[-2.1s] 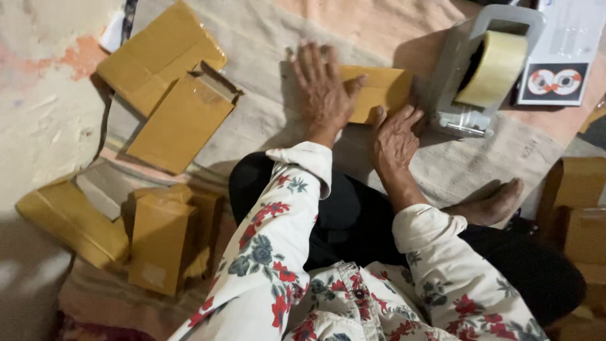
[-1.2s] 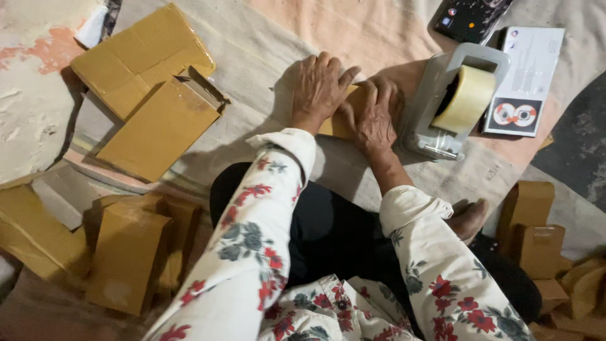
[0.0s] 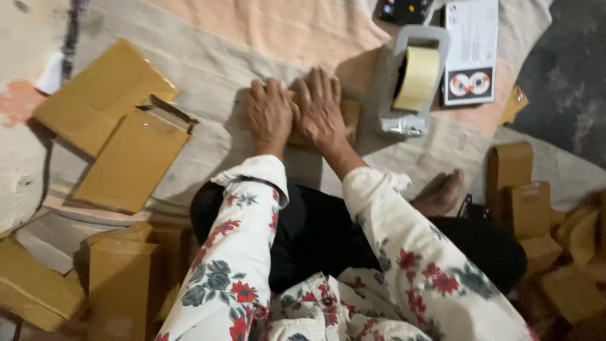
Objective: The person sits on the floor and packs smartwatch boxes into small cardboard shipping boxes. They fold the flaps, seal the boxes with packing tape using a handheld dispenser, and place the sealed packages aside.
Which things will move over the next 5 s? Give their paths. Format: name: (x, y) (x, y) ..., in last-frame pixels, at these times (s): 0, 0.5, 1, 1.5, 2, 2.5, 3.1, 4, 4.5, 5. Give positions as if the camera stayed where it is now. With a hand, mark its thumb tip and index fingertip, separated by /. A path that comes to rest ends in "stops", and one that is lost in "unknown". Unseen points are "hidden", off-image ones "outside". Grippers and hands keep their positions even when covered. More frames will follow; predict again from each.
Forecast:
sealed brown cardboard box: (308, 118) (304, 110) (309, 71) (304, 68) (295, 64) (316, 56) (305, 61) (305, 83) (318, 69) (310, 94)
left hand: (284, 87)/(276, 87) (275, 68)/(267, 78) (316, 89)/(279, 48) (279, 100)/(259, 45) (257, 62)/(242, 61) (304, 63)/(282, 46) (322, 49)/outside (282, 54)/(266, 50) (267, 68)/(273, 49) (308, 107)/(303, 79)
right hand: (293, 104)/(303, 78) (315, 119)/(340, 97) (319, 77)/(340, 48) (309, 111)/(332, 44) (340, 81)/(348, 27) (329, 47)/(356, 10) (306, 128)/(335, 102) (326, 75)/(343, 53) (360, 68)/(359, 65) (363, 92)/(364, 79)

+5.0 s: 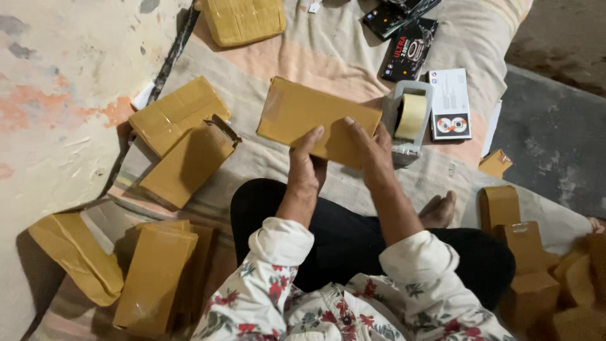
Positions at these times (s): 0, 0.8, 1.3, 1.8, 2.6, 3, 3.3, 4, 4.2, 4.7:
sealed brown cardboard box: (319, 123) (321, 159) (315, 143) (338, 145) (324, 129) (320, 130) (321, 132) (336, 189) (429, 168) (588, 312)
left hand: (317, 130)/(315, 116) (319, 148)/(307, 143) (310, 152)/(294, 145) (331, 126)/(287, 110) (322, 118)/(305, 113) (318, 116)/(299, 112) (318, 114)/(294, 108) (308, 137)/(304, 131) (311, 176)/(308, 171) (321, 195)/(317, 193)
right hand: (354, 122)/(355, 118) (334, 163)/(339, 163) (359, 160)/(368, 159) (368, 126)/(391, 118) (328, 120)/(353, 114) (327, 118)/(346, 120) (330, 118)/(354, 114) (368, 190)/(364, 194) (469, 194)/(456, 191) (533, 292)/(531, 288)

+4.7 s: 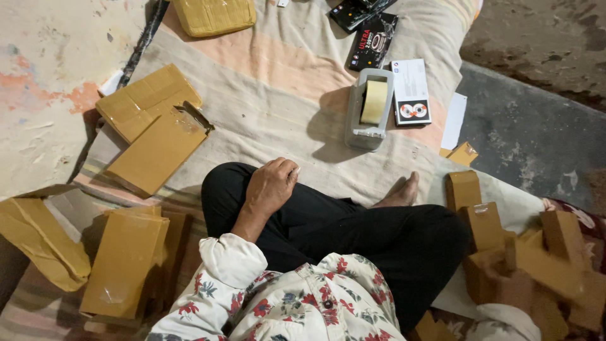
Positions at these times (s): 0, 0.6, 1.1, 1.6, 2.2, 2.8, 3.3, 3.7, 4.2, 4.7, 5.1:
white smartwatch box tray: (411, 92) (408, 84) (355, 78) (270, 114) (276, 110) (294, 124) (307, 101) (301, 94) (347, 112) (315, 94) (315, 85)
black ULTRA smartwatch box lid: hidden hidden (348, 91) (263, 117) (273, 116) (281, 112) (262, 90) (264, 96) stops
left hand: (296, 171)/(292, 170) (296, 170)/(290, 171) (282, 126)/(280, 125) (276, 117)/(258, 113) (278, 115)/(270, 111) (289, 135)/(263, 113) (270, 101)/(243, 84) (265, 89)/(279, 94) (301, 96)/(311, 109) (283, 83)/(297, 84) (278, 80)/(292, 81)
right hand: (500, 256)/(498, 253) (397, 121)/(428, 94) (354, 122)/(366, 100) (283, 137)/(286, 125) (287, 129)/(291, 119) (299, 134)/(296, 130) (313, 124)/(316, 119) (306, 151)/(310, 158) (287, 138)/(313, 91) (318, 130)/(350, 74) (339, 113)/(354, 97)

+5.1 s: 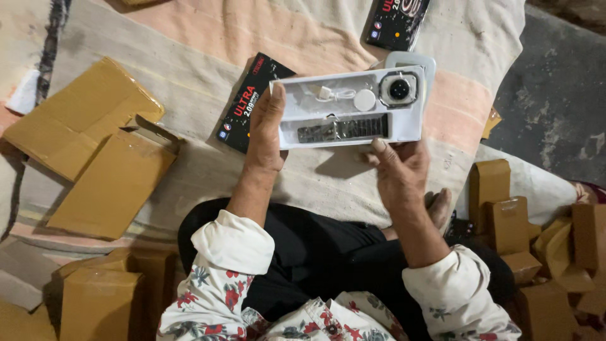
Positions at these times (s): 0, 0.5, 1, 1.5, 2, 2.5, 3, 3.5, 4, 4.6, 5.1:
white smartwatch box tray: (347, 108) (368, 119) (365, 101) (335, 159) (414, 81) (403, 84) (385, 91) (344, 148) (401, 90) (382, 117) hidden
black ULTRA smartwatch box lid: (252, 102) (252, 102) (252, 102) (252, 102) (252, 102) (252, 102) (252, 102) (252, 102) (272, 97) (402, 86) (381, 91)
left hand: (282, 89)/(304, 84) (310, 103)/(334, 104) (308, 99)/(316, 86) (271, 94)/(316, 81) (323, 110)/(333, 88) (335, 113)/(335, 85) (326, 105)/(330, 88) (306, 92)/(317, 68) (286, 117)/(251, 61) (394, 119)/(415, 40) (373, 137)/(415, 57)
right hand: (379, 143)/(399, 108) (353, 150)/(353, 141) (399, 132)/(387, 123) (361, 165)/(355, 153) (425, 111)/(422, 104) (416, 113)/(412, 109) (395, 127)/(394, 113) (368, 161)/(353, 156) (384, 125)/(388, 113) (359, 138)/(356, 126) (367, 149)/(363, 119)

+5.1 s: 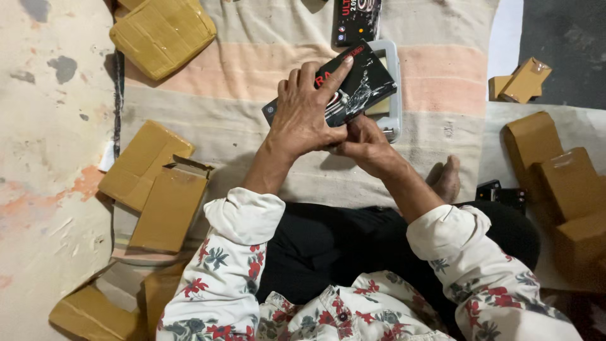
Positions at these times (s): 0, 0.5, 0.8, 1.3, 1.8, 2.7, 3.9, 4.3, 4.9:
black ULTRA smartwatch box lid: (331, 93) (341, 99) (311, 124) (306, 135) (317, 110) (345, 92) (366, 79) (364, 83) (328, 111)
brown cardboard box with open end flap: (170, 207) (170, 207) (170, 207) (170, 207) (170, 197) (229, 179) (263, 146) (294, 150) (293, 162)
left hand: (341, 133)/(347, 57) (339, 117)/(299, 62) (268, 118)/(270, 120) (170, 146)/(161, 139) (184, 163)/(133, 145) (238, 154)/(223, 142) (264, 107)/(252, 111) (286, 111)/(284, 116) (275, 115)/(286, 124)
right hand: (340, 145)/(331, 121) (354, 124)/(340, 115) (323, 143)/(317, 139) (318, 151)/(317, 149) (331, 129)/(329, 126) (354, 113)/(350, 107) (367, 106)/(367, 97) (354, 116)/(355, 101) (329, 142)/(333, 128)

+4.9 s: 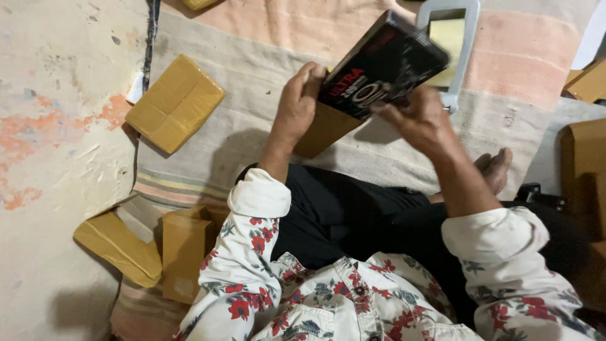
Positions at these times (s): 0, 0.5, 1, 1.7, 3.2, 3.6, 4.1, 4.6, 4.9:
black ULTRA smartwatch box lid: (379, 71) (327, 95) (339, 94) hidden hidden hidden (321, 125) hidden hidden
brown cardboard box with open end flap: (327, 125) (319, 115) (327, 113) (319, 121) (307, 132) (306, 131) (314, 125) (313, 118) (309, 116)
left hand: (318, 67)/(327, 80) (297, 62)/(311, 78) (328, 93)/(319, 84) (332, 125)/(330, 91) (311, 118)/(314, 106) (306, 118)/(314, 109) (330, 146)/(301, 115) (333, 142)/(305, 100) (338, 143)/(307, 101)
right hand: (372, 109)/(378, 93) (337, 120)/(336, 97) (351, 111)/(361, 87) (350, 119)/(356, 121) (333, 131)/(337, 107) (332, 128)/(335, 103) (344, 115)/(337, 101) (349, 111)/(341, 103) (343, 116)/(339, 102)

